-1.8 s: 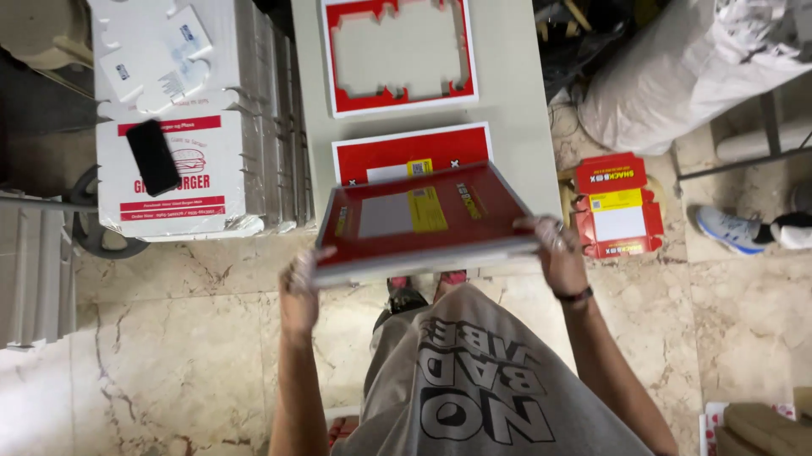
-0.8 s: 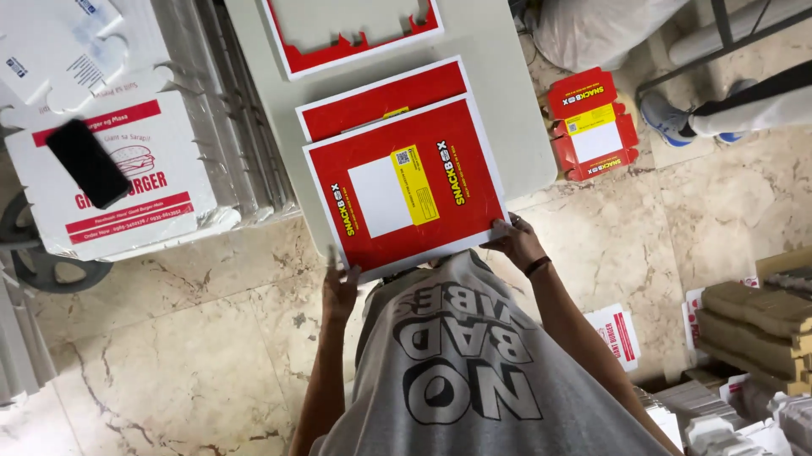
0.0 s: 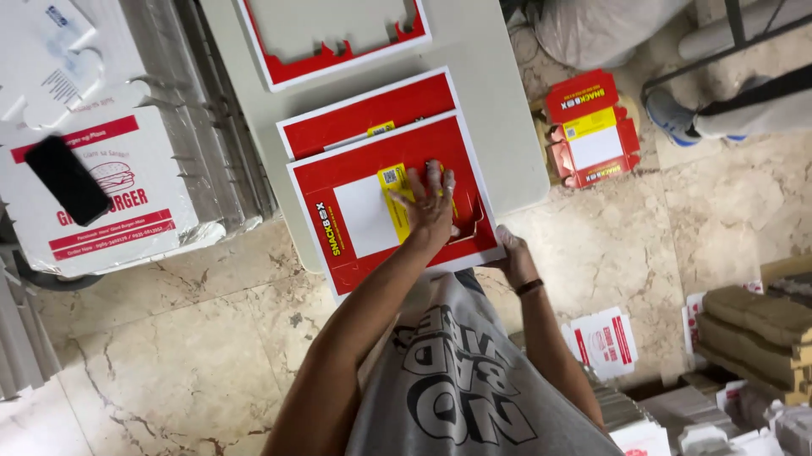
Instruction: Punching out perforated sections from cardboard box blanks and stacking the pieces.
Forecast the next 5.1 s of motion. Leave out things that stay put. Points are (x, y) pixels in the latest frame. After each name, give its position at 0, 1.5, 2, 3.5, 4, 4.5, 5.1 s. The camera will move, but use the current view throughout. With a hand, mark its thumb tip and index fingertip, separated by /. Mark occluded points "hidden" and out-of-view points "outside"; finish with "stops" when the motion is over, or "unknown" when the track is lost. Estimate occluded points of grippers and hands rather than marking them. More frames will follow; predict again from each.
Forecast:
red Snackbox die-cut box blanks: (393, 205) (397, 202) (393, 197) (389, 174) (393, 170) (399, 180) (415, 180)
left hand: (449, 229)/(454, 174) (425, 227)/(446, 172) (412, 233)/(447, 192) (414, 243)/(431, 183) (415, 243)/(436, 183) (365, 253)/(385, 209) (384, 237)/(407, 200)
right hand: (485, 228)/(477, 232) (453, 120)/(464, 135) (455, 230)/(454, 233) (426, 231)/(438, 215) (426, 249)/(429, 238) (394, 262)/(396, 268) (397, 251)/(410, 257)

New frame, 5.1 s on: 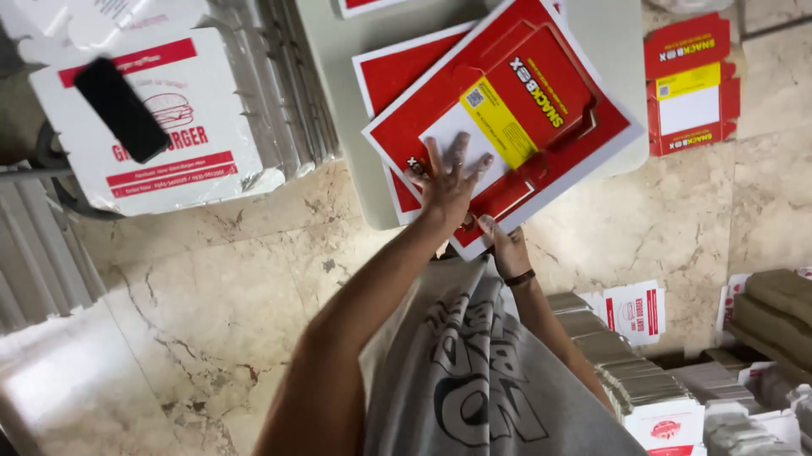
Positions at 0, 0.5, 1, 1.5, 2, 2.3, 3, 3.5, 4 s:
red Snackbox die-cut box blanks: (497, 127) (503, 119) (493, 122) (506, 156) (473, 116) (471, 126) (488, 131) (483, 133) (492, 129)
left hand: (456, 191)/(487, 150) (447, 173)/(483, 127) (454, 149)/(468, 110) (456, 242)/(437, 226) (474, 182)/(462, 152) (546, 179)/(541, 122) (559, 178)/(562, 114) (558, 175)/(559, 112) (530, 177)/(553, 125)
right hand: (467, 207)/(477, 213) (454, 238)/(461, 220) (479, 224)/(479, 215) (572, 192)/(583, 202) (554, 55)/(568, 8) (575, 173)/(565, 190) (577, 167)/(576, 192) (567, 168)/(585, 191) (564, 176)/(557, 196)

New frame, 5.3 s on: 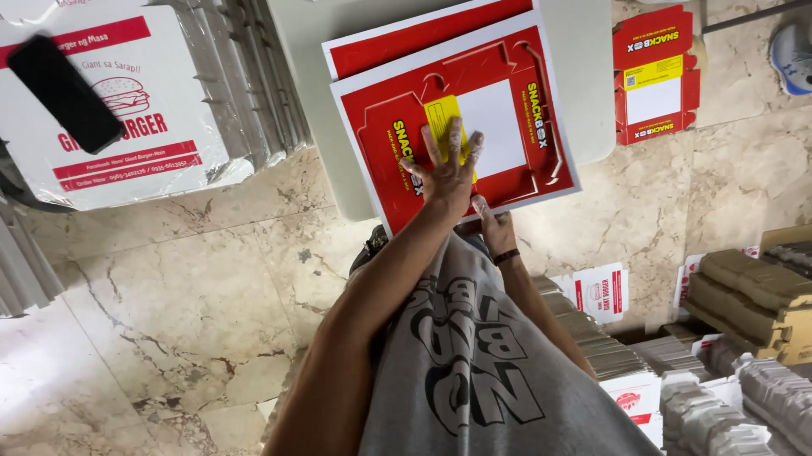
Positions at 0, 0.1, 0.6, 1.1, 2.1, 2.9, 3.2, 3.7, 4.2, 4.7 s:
red and white cardboard offcut frame: hidden hidden hidden (459, 137) (417, 125) outside outside outside outside outside
left hand: (464, 191)/(478, 135) (466, 192)/(480, 136) (447, 165)/(465, 128) (377, 115)/(368, 71) (274, 153)/(245, 106) outside outside outside outside (443, 177)/(386, 149)
right hand: (462, 194)/(465, 218) (472, 203)/(468, 225) (486, 202)/(472, 215) (550, 160)/(558, 151) (542, 138)/(551, 101) outside outside outside outside (536, 138)/(549, 119)

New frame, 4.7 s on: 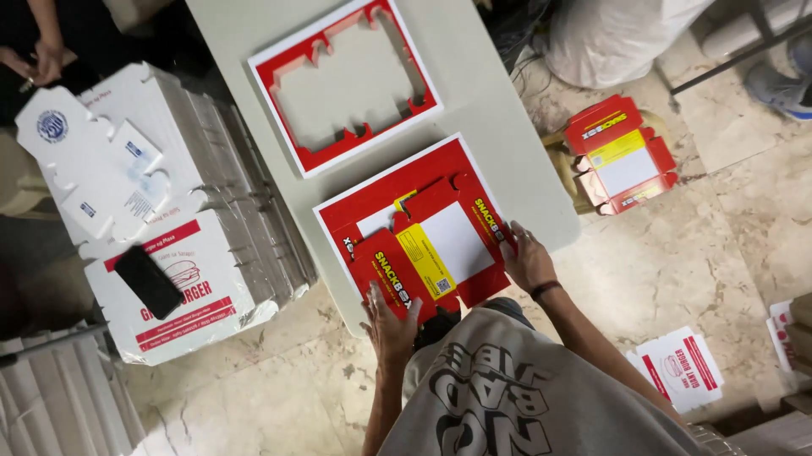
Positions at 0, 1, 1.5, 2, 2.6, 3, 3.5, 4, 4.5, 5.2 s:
red Snackbox die-cut box blanks: (431, 257) (506, 249) (671, 223) (635, 149) (619, 152) (624, 147) stops
batch of red perforated Snackbox sheets: hidden hidden hidden hidden hidden hidden (424, 220) (417, 222) (408, 224) (408, 226)
left hand: (421, 297)/(371, 282) (447, 239)/(430, 215) (612, 155)/(602, 121) (626, 101)/(623, 84) (570, 127)/(575, 106) (609, 112)/(605, 81) (396, 264)/(365, 250) (380, 278)/(351, 272) (378, 284)/(348, 274) (370, 294)/(351, 283)
right hand: (501, 244)/(511, 225) (561, 252)/(555, 259) (716, 261)/(705, 264) (660, 196)/(661, 198) (631, 186)/(648, 196) (673, 213)/(652, 214) (529, 226)/(532, 214) (513, 226)/(523, 222) (510, 225)/(523, 223) (487, 229)/(498, 222)

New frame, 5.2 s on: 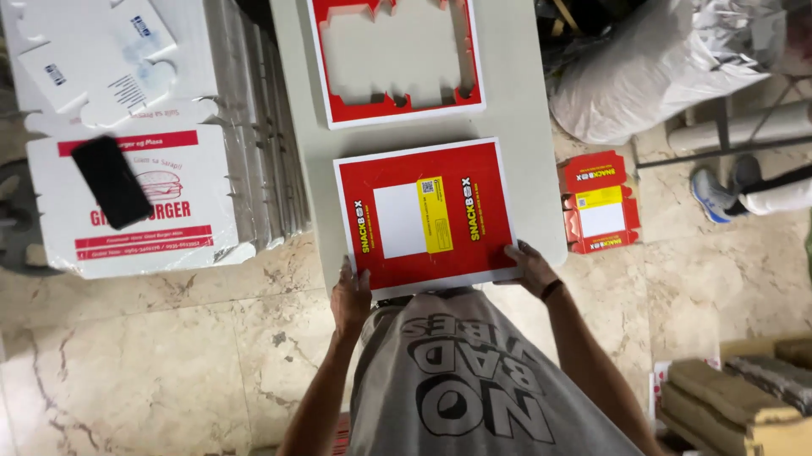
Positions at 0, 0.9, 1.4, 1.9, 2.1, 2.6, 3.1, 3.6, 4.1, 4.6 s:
batch of red perforated Snackbox sheets: (425, 218) (474, 225) (461, 216) (426, 215) (430, 220) (430, 221) (430, 221) (428, 230) (436, 223) (437, 242)
left hand: (367, 274)/(346, 258) (341, 245)/(352, 243) (334, 210)/(357, 224) (370, 280)/(354, 263) (373, 280)/(352, 265) (380, 283)/(358, 268) (373, 280)/(350, 263) (370, 288)/(353, 271) (370, 272)/(355, 271) (350, 298)/(350, 276)
right hand: (502, 243)/(505, 239) (597, 186)/(565, 196) (589, 178)/(556, 192) (508, 258)/(519, 242) (503, 262)/(514, 250) (503, 264)/(515, 253) (506, 257)/(517, 250) (504, 267)/(506, 263) (515, 273)/(511, 262) (534, 265)/(529, 238)

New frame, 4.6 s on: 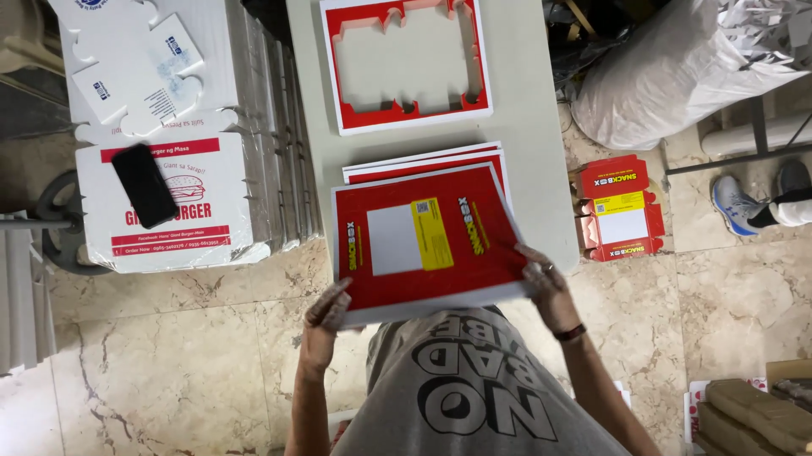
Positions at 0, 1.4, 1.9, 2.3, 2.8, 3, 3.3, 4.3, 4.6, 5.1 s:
left hand: (343, 293)/(346, 273) (365, 308)/(349, 287) (442, 281)/(420, 245) (476, 291)/(490, 236) (479, 287)/(505, 246) (479, 283)/(506, 245) (473, 267)/(498, 237) (475, 273)/(497, 218) (458, 271)/(493, 248) (456, 279)/(493, 249)
right hand: (527, 265)/(524, 238) (505, 297)/(503, 289) (502, 282)/(491, 281) (501, 301)/(502, 296) (497, 283)/(507, 297) (505, 274)/(511, 286) (493, 213)/(505, 244) (498, 193)/(521, 207) (582, 252)/(567, 259) (478, 283)/(492, 277)

